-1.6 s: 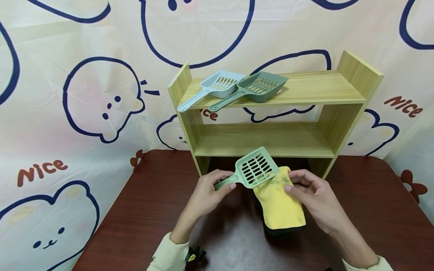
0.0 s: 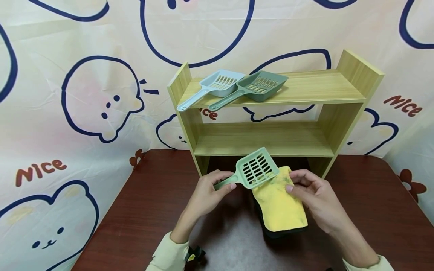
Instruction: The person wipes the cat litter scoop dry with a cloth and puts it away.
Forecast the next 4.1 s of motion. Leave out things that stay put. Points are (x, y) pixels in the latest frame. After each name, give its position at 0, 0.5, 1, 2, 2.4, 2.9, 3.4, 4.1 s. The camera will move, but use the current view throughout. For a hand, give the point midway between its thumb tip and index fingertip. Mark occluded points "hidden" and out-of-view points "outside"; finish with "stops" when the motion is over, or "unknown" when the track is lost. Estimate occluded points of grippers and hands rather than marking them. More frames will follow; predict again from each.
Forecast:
yellow cloth with black edging: (280, 201) (272, 207) (276, 205) (273, 209) (280, 206) (288, 211) (295, 216) (305, 223)
right hand: (283, 183) (273, 189) (276, 187) (273, 191) (280, 184) (289, 185) (298, 191) (307, 197)

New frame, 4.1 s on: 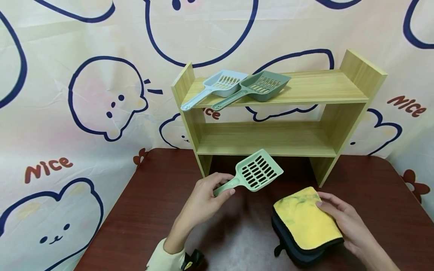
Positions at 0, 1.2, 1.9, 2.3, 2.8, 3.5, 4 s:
light green litter scoop: (254, 172) (285, 146) (308, 106) (314, 90) stops
left hand: (230, 187) (255, 159) (273, 120) (283, 104) (289, 99) (289, 96) (283, 99)
right hand: (309, 197) (333, 201) stops

